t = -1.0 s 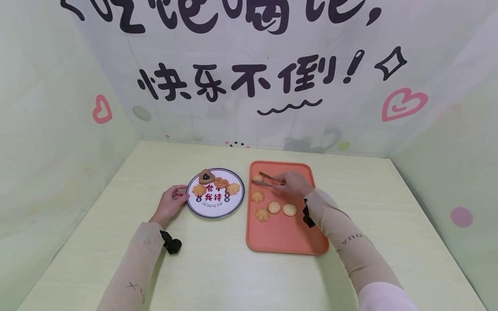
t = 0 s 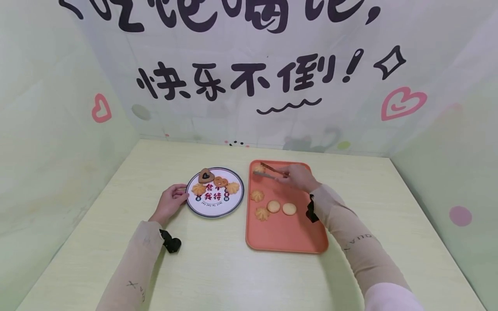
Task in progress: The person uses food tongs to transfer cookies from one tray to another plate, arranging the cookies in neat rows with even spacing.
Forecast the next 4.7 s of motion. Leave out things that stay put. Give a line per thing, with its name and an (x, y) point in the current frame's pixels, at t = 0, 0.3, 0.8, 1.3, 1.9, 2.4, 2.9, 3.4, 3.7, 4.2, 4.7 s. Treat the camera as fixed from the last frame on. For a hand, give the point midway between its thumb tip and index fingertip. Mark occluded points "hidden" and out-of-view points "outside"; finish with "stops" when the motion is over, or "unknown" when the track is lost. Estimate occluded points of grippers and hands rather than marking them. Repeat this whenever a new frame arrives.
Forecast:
metal food tongs: (272, 174) (262, 169) (240, 177) (225, 189) (225, 192) (225, 192) (227, 190) (241, 171) (259, 176) (270, 190) (270, 196)
golden swirl cookie: (259, 169) (248, 165) (226, 174) (212, 188) stops
right hand: (276, 175) (267, 173) (245, 181) (229, 192) (228, 195) (229, 194) (230, 192) (245, 175) (262, 178) (276, 193) (276, 200)

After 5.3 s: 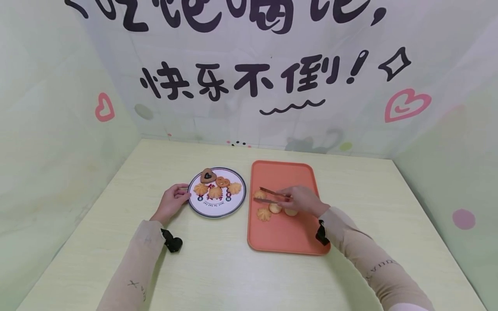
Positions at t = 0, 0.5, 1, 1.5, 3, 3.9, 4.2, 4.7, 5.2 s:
metal food tongs: (273, 197) (274, 196) (274, 195) (275, 191) (241, 197) stops
golden swirl cookie: (259, 195) (261, 195) (260, 193) (261, 190) (228, 197) stops
right hand: (277, 200) (279, 200) (279, 199) (281, 196) (247, 199) stops

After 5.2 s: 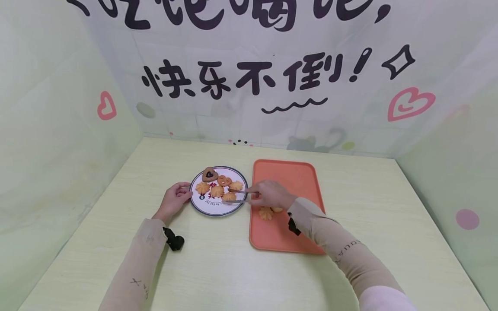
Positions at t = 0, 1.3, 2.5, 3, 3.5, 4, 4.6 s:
metal food tongs: (243, 196) (273, 185) (282, 213) (282, 213) (282, 208) (275, 195) (245, 193)
golden swirl cookie: (266, 213) (266, 213) (266, 213) (265, 211) (265, 206) (258, 195) (231, 192)
right hand: (247, 198) (278, 189) (287, 215) (287, 216) (288, 210) (282, 199) (253, 195)

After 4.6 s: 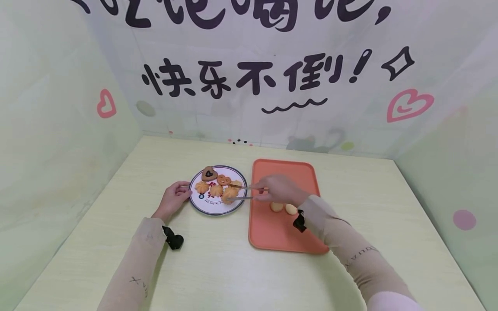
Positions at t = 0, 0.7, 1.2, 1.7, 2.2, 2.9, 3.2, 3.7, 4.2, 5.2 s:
metal food tongs: (245, 193) (220, 196) (216, 197) (214, 198) (214, 198) (220, 198) (218, 198) (222, 195) (252, 177) (293, 204)
golden swirl cookie: (230, 192) (205, 197) (201, 197) stops
right hand: (252, 195) (223, 199) (219, 200) (218, 202) (217, 201) (224, 201) (222, 201) (226, 199) (254, 181) (297, 207)

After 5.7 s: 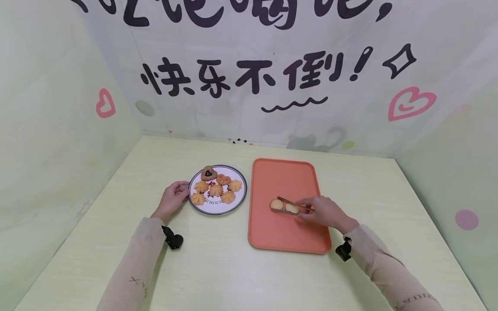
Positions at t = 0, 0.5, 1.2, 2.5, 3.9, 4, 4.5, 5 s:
metal food tongs: (293, 208) (293, 207) (290, 199) (231, 200) (228, 200) (231, 197) (243, 181) (270, 179)
plain round cookie: (276, 204) (277, 202) (273, 193) (216, 199) (211, 203) stops
right hand: (298, 212) (298, 212) (294, 203) (236, 202) (232, 202) (234, 200) (247, 185) (275, 183)

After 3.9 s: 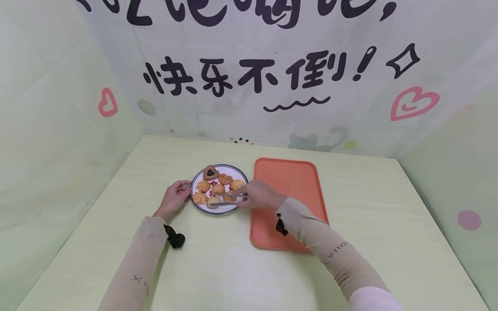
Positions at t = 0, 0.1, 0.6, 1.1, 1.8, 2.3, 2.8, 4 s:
metal food tongs: (230, 200) (233, 197) (245, 180) (273, 178) (309, 199) (313, 212) (313, 213) (309, 207)
right hand: (234, 201) (236, 199) (249, 184) (277, 182) (315, 205) (319, 216) (319, 218) (315, 211)

